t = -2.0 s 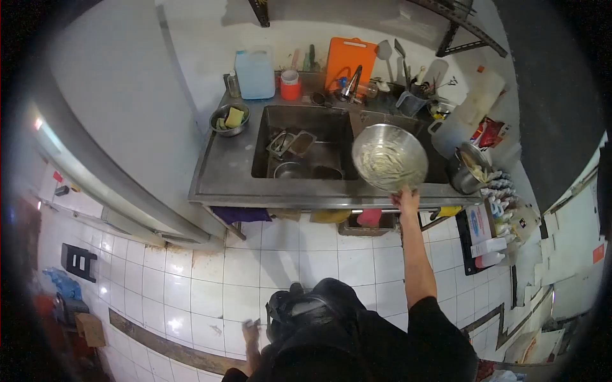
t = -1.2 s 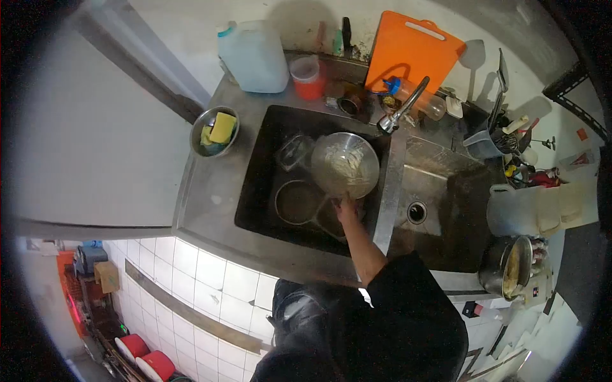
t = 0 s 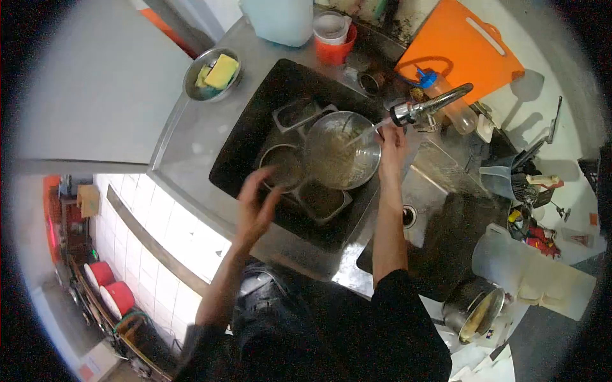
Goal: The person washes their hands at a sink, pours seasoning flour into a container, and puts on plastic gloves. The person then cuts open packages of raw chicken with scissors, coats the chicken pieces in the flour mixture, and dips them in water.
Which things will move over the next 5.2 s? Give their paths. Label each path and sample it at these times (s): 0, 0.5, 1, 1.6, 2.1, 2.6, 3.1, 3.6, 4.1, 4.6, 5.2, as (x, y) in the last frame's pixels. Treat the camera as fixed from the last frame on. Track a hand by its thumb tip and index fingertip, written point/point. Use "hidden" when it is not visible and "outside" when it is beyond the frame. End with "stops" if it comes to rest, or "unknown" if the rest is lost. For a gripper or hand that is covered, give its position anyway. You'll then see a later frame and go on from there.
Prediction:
left hand: (277, 190)/(271, 171) (383, 124)/(385, 119) (395, 123)/(393, 113) (357, 175)/(355, 164) (249, 183)/(250, 178) (255, 184)/(264, 196) (265, 209)/(266, 206) (249, 206)/(250, 201) (250, 208)/(251, 203) (281, 203)/(278, 198) (332, 160)/(321, 151)
right hand: (385, 128)/(387, 120) (385, 106)/(383, 106) (384, 117)/(381, 116) (383, 124)/(379, 118) (397, 155)/(391, 154) (387, 167)/(385, 164) (389, 179)/(391, 169) (428, 153)/(438, 140) (399, 109)/(412, 98) (396, 109)/(409, 99) (394, 111)/(409, 103)

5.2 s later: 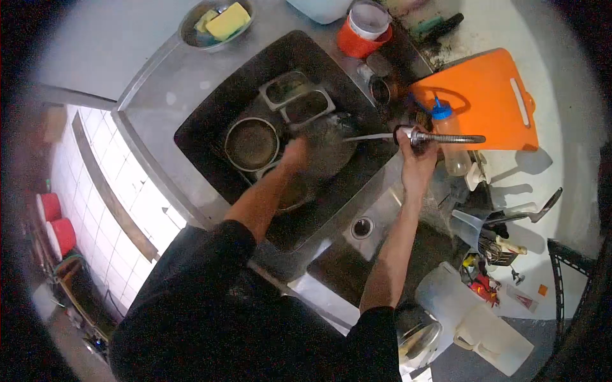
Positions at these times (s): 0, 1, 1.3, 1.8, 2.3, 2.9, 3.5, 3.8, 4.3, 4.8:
left hand: (309, 152)/(301, 139) (289, 147)/(278, 147) (245, 131)/(247, 131) (112, 200)/(119, 207) (115, 195)/(156, 194) (337, 180)/(330, 162) (378, 99)/(373, 93) (384, 108)/(382, 97) (346, 143)/(347, 155) (347, 116)/(351, 118)
right hand: (400, 133)/(418, 130) (408, 135)/(418, 123) (409, 136)/(419, 123) (407, 184)/(398, 189) (360, 209)/(371, 197) (367, 127)/(360, 112) (383, 94)/(381, 81) (379, 110)/(371, 106) (360, 129)/(352, 129) (360, 108)/(350, 105)

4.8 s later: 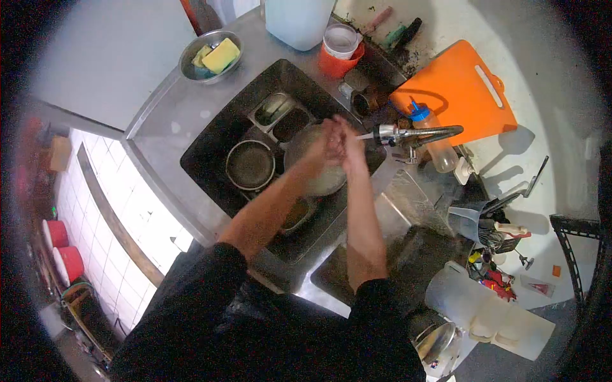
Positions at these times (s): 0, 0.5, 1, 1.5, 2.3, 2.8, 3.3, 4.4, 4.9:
chrome flexible faucet: (417, 133) (417, 133) (417, 133) (418, 134) (423, 135) (425, 134) (426, 133) (431, 131) (423, 135)
left hand: (333, 131)/(339, 133) (335, 118)/(340, 121) (249, 167)/(247, 162) (149, 194)/(155, 189) (167, 282)/(165, 279) (165, 278)/(162, 274) (169, 280)/(165, 275) (169, 278)/(166, 274) (171, 289)/(167, 286)
right hand: (343, 122)/(334, 121) (353, 160)/(352, 152) (400, 170)/(410, 157) (402, 164)/(413, 150) (397, 168)/(415, 151) (398, 161)/(418, 147) (398, 158)/(420, 148) (429, 160)/(419, 153) (261, 186)/(266, 187)

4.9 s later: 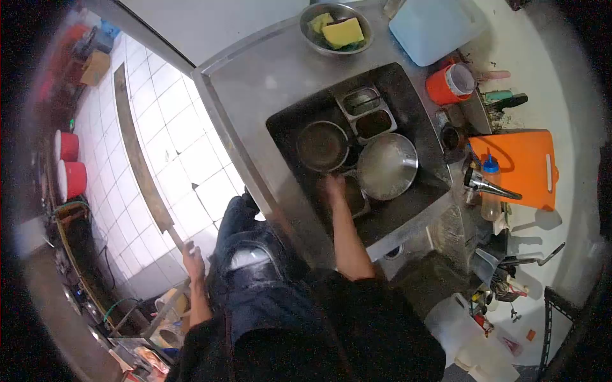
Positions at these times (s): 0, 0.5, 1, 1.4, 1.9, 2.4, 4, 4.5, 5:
small frying pan: (322, 146) (321, 140) (323, 137) (323, 138) (366, 132) (336, 125) hidden hidden hidden
left hand: (197, 247)/(192, 241) (209, 281)/(203, 278) (196, 271)/(191, 267) (204, 273)/(198, 269) (204, 263)/(197, 258) (206, 261)/(201, 257) unknown
right hand: (328, 171)/(330, 173) (320, 160)/(323, 162) (322, 156)/(324, 158) (324, 157)/(335, 154) (353, 153)/(342, 153) (336, 151)/(328, 151) unknown

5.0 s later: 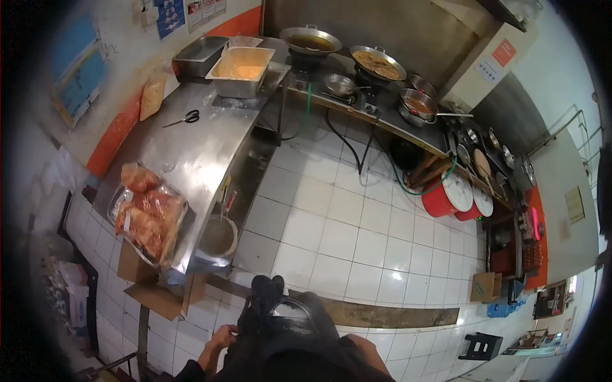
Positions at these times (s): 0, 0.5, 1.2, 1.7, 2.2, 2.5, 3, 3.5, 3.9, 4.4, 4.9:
plastic bag of seasoning flour: (228, 65) (228, 65) (228, 65) (228, 65) (228, 65) (230, 65) (245, 42) (243, 52) (239, 50) (248, 44) (251, 46)
left hand: (237, 339)/(239, 332) (272, 276)/(270, 277) (275, 197)/(275, 203) (271, 167)/(275, 176) (263, 121)/(254, 123) (233, 52)/(225, 54) (240, 20)/(237, 23) (228, 53)/(212, 58) (231, 53)/(219, 55) (230, 47)/(227, 50) (229, 49)/(225, 53)
right hand: (338, 348)/(335, 342) (332, 208)/(329, 205) (293, 135)/(290, 134) (331, 150)/(329, 151) (327, 92)/(323, 89) (259, 52)/(254, 51) (258, 38)/(250, 48) (247, 29)/(246, 29) (243, 29)/(235, 23) (248, 25)/(242, 17) (252, 24)/(245, 17)

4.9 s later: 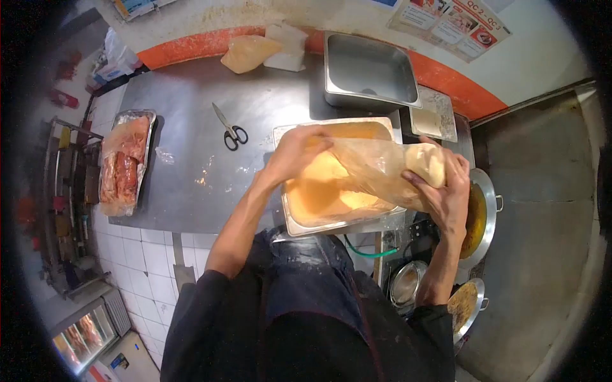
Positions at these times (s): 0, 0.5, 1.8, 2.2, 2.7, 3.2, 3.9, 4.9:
plastic bag of seasoning flour: (390, 170) (390, 177) (292, 68) (288, 78) (286, 81) (286, 81) hidden hidden
left hand: (331, 148)/(327, 141) (403, 142)/(396, 134) (323, 33)/(328, 24) (301, 53)/(296, 34) (182, 263)/(175, 257) (161, 306)/(149, 294) (168, 326)/(170, 325) (70, 279)/(73, 280)
right hand: (404, 179)/(426, 143) (429, 195)/(426, 190) (428, 199)/(403, 169) (450, 200)/(429, 179) (368, 161)/(336, 144) (147, 242)/(134, 240) (56, 253)/(60, 253) (29, 208)/(30, 213)

